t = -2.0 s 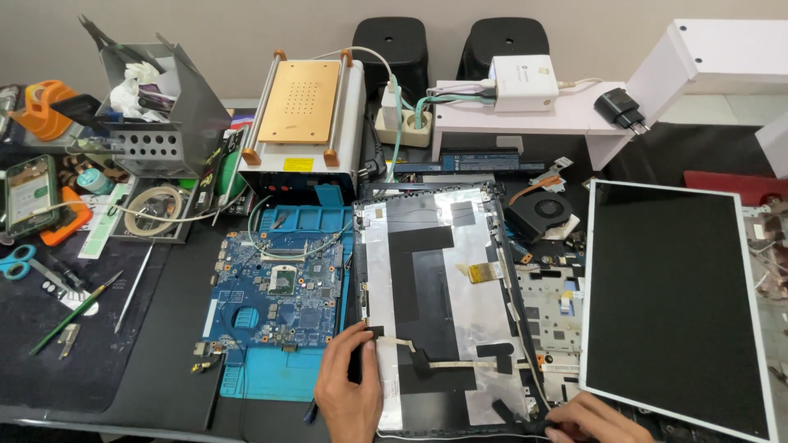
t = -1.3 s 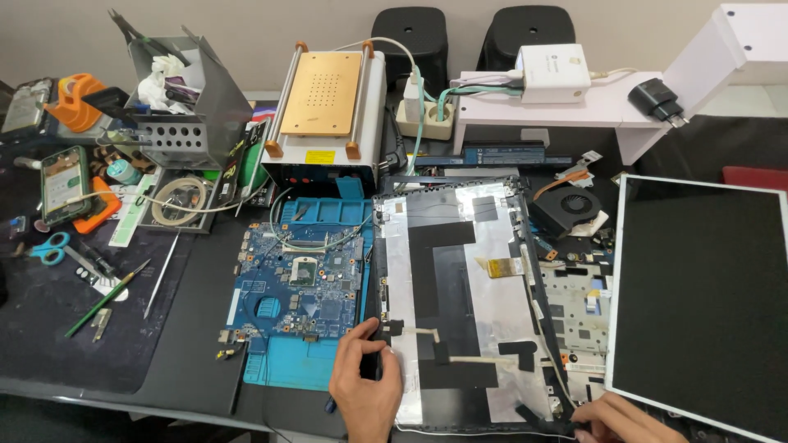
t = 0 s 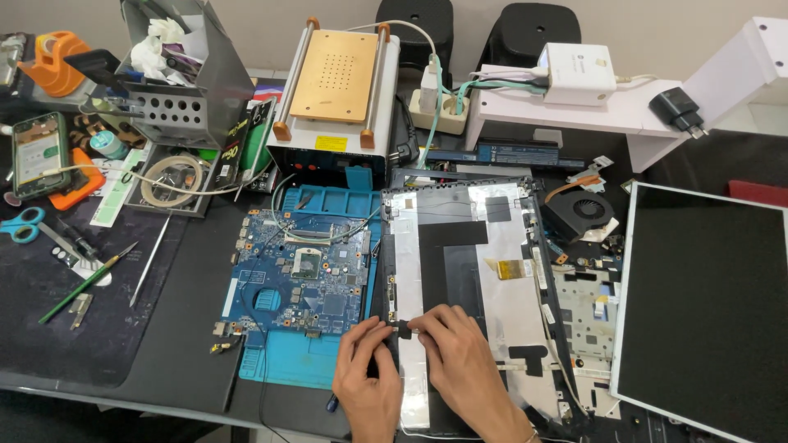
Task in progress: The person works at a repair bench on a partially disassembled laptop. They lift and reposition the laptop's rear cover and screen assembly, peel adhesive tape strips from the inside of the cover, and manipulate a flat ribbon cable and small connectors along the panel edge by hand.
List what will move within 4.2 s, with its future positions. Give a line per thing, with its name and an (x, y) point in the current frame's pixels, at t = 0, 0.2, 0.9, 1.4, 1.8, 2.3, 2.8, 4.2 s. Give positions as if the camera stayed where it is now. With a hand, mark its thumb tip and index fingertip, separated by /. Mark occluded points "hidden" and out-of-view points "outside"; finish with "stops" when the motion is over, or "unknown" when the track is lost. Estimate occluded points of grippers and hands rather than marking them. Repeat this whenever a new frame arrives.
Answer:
left hand: (378, 344)/(385, 329) (379, 343)/(386, 329) (405, 348)/(411, 332) (417, 348)/(417, 333) (449, 383)/(450, 353) (528, 410)/(536, 379) (535, 403)/(540, 374) (550, 408)/(555, 370)
right hand: (422, 338)/(417, 329) (424, 336)/(418, 327) (448, 396)/(449, 362) (462, 421)/(473, 366) (556, 417)/(564, 385) (567, 419)/(571, 392) (574, 437)/(568, 407) (553, 311)/(563, 300)

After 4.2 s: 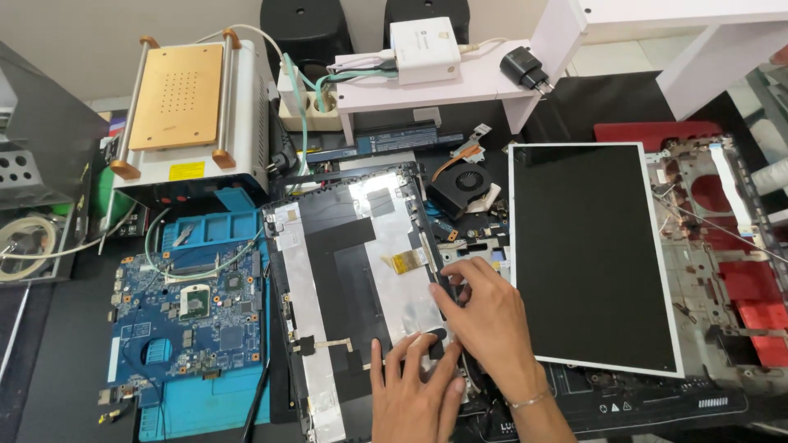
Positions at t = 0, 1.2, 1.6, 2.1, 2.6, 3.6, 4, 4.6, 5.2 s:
right hand: (437, 291)/(446, 277) (437, 290)/(443, 281) (429, 265)/(437, 250) (424, 234)/(430, 232) (430, 232)/(433, 227) (428, 235)/(426, 224) (420, 239)/(420, 228) (419, 245)/(416, 233) (421, 249)/(417, 234)

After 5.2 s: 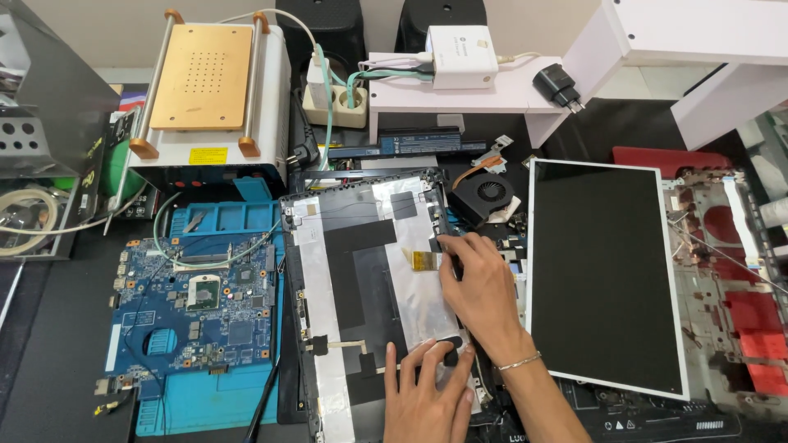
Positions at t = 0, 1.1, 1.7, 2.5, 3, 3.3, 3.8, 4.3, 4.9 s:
left hand: (467, 392)/(469, 349) (466, 393)/(469, 350) (465, 394)/(463, 346) (464, 394)/(462, 350) (459, 392)/(459, 350) (443, 360)/(443, 307) (435, 329)/(446, 274) (435, 331)/(451, 271) (436, 333)/(457, 273)
right hand: (446, 255)/(442, 239) (444, 255)/(448, 225) (455, 279)/(454, 263) (461, 304)/(463, 292) (458, 306)/(464, 302) (458, 307)/(466, 303) (461, 308)/(468, 302) (462, 306)/(472, 300) (465, 306)/(475, 300)

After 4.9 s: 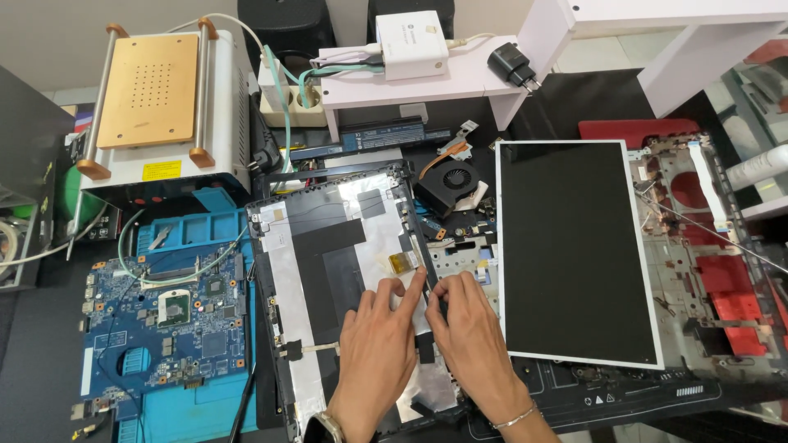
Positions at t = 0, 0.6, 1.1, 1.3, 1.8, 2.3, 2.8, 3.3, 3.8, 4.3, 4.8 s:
left hand: (404, 331)/(420, 269) (405, 328)/(423, 276) (407, 328)/(419, 273) (406, 327)/(420, 270) (405, 326)/(420, 275) (402, 333)/(418, 277) (395, 339)/(409, 299) (428, 371)/(429, 341) (436, 362)/(434, 351) (431, 368)/(437, 356) (428, 372)/(437, 358)
right hand: (431, 301)/(441, 294) (431, 302)/(436, 293) (437, 308)/(433, 290) (437, 312)/(431, 292) (437, 310)/(428, 292) (438, 307)/(433, 294) (440, 304)/(436, 291) (440, 320)/(434, 294) (447, 347)/(442, 298) (448, 362)/(441, 298) (448, 363)/(438, 299)

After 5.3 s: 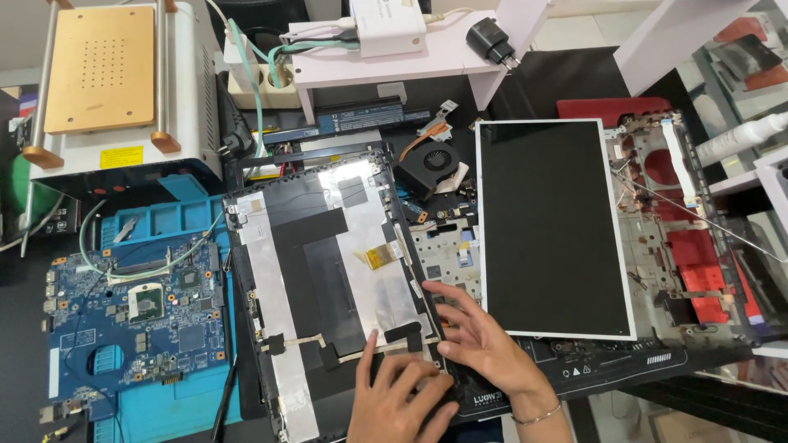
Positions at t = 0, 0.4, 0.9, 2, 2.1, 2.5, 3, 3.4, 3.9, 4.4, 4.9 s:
left hand: (450, 404)/(445, 383) (448, 404)/(445, 383) (440, 404)/(440, 382) (431, 402)/(437, 389) (431, 401)/(436, 387) (431, 400)/(436, 385) (438, 404)/(432, 394) stops
right hand: (435, 352)/(425, 288) (436, 351)/(432, 294) (442, 369)/(429, 304) (450, 386)/(435, 324) (450, 385)/(435, 323) (449, 383)/(432, 317) (449, 384)/(432, 319) (448, 383)/(433, 318) (450, 393)/(436, 320) (452, 393)/(438, 322) (452, 392)/(439, 325)

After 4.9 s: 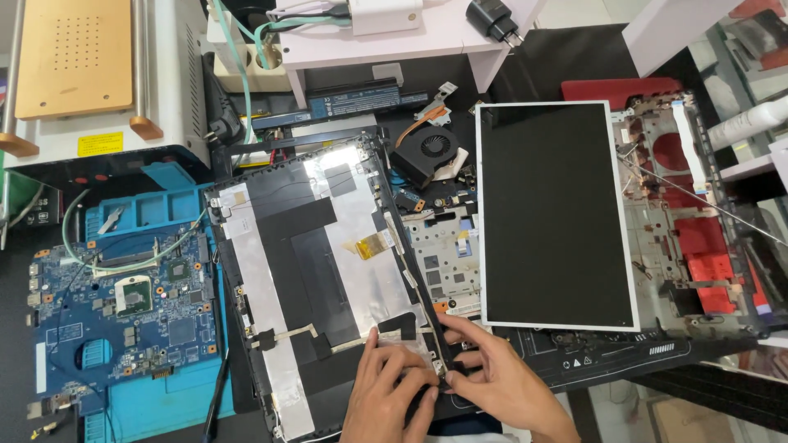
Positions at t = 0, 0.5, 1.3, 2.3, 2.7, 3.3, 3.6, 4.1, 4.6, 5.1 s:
right hand: (449, 381)/(436, 314) (447, 376)/(435, 314) (446, 371)/(437, 316) (441, 351)/(437, 324) (440, 347)/(438, 325) (459, 371)/(445, 348) (449, 380)/(442, 351) stops

